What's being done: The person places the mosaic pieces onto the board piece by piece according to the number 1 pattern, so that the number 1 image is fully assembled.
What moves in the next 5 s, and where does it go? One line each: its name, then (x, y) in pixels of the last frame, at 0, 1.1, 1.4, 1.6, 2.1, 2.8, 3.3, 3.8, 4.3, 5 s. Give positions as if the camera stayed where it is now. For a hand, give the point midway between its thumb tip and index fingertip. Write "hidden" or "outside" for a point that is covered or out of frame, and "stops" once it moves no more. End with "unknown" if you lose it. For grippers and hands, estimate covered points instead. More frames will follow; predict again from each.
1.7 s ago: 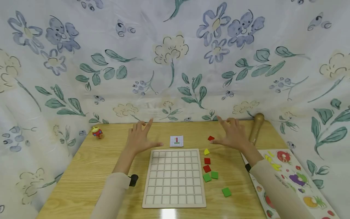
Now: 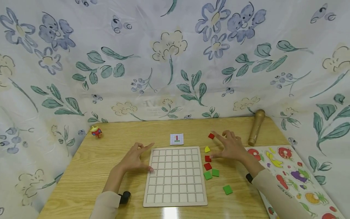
yellow triangular mosaic piece: (207, 149) (207, 149) (207, 149) (207, 149) (207, 150) (208, 152) (205, 151) (199, 151) (188, 152) (181, 153)
right hand: (207, 143) (204, 149) (204, 149) (204, 150) (205, 150) (206, 153) (203, 152) (197, 152) (187, 153) (179, 155)

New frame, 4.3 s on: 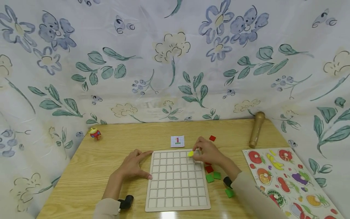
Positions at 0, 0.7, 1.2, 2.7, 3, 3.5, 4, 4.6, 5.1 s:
yellow triangular mosaic piece: (190, 155) (182, 155) (176, 157) (171, 161) stops
right hand: (189, 156) (181, 157) (175, 159) (169, 162) (168, 162) (168, 161) (179, 155) (194, 148) (201, 143)

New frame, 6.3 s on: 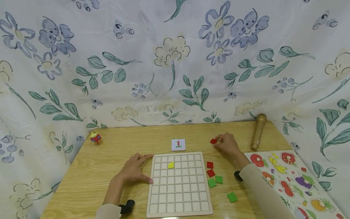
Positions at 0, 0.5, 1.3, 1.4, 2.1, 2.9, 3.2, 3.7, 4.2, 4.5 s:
red square mosaic piece: (213, 142) (215, 142) (210, 143) (208, 144) (198, 148) (189, 156) (188, 157) (181, 161) (178, 164) (178, 164)
right hand: (211, 143) (213, 144) (208, 146) (206, 146) (196, 151) (188, 158) (185, 159) (179, 163) (176, 164) (176, 165)

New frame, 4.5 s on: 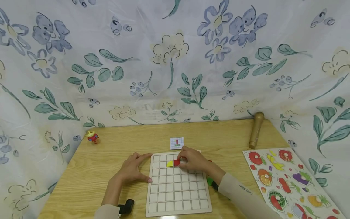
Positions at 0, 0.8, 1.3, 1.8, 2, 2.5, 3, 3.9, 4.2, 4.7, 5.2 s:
red square mosaic piece: (210, 161) (210, 161) (210, 161) (210, 161) (210, 161) (210, 161) (210, 161) (209, 162) (208, 161) (206, 161) (200, 162)
right hand: (174, 164) (176, 161) (189, 159) (196, 159) (199, 158) (205, 160) (207, 163) (207, 164) (206, 163) (203, 163) (198, 164)

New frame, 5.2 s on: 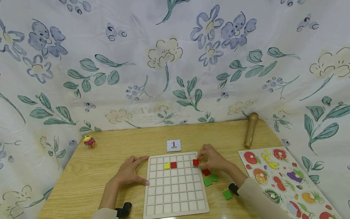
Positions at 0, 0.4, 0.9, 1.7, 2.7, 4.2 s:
red square mosaic piece: (196, 162) (193, 164) (188, 166) (181, 168) (174, 172) (174, 172)
right hand: (195, 165) (192, 166) (187, 168) (179, 171) (173, 173) (188, 168)

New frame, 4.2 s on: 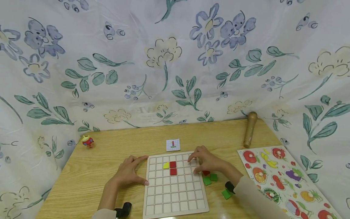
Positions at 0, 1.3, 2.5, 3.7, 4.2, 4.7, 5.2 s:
red square mosaic piece: (206, 173) (206, 173) (205, 171) (203, 168) (198, 170) (192, 172) (189, 174)
right hand: (187, 168) (200, 172) (203, 172) (201, 171) (195, 172) (189, 175) (186, 177)

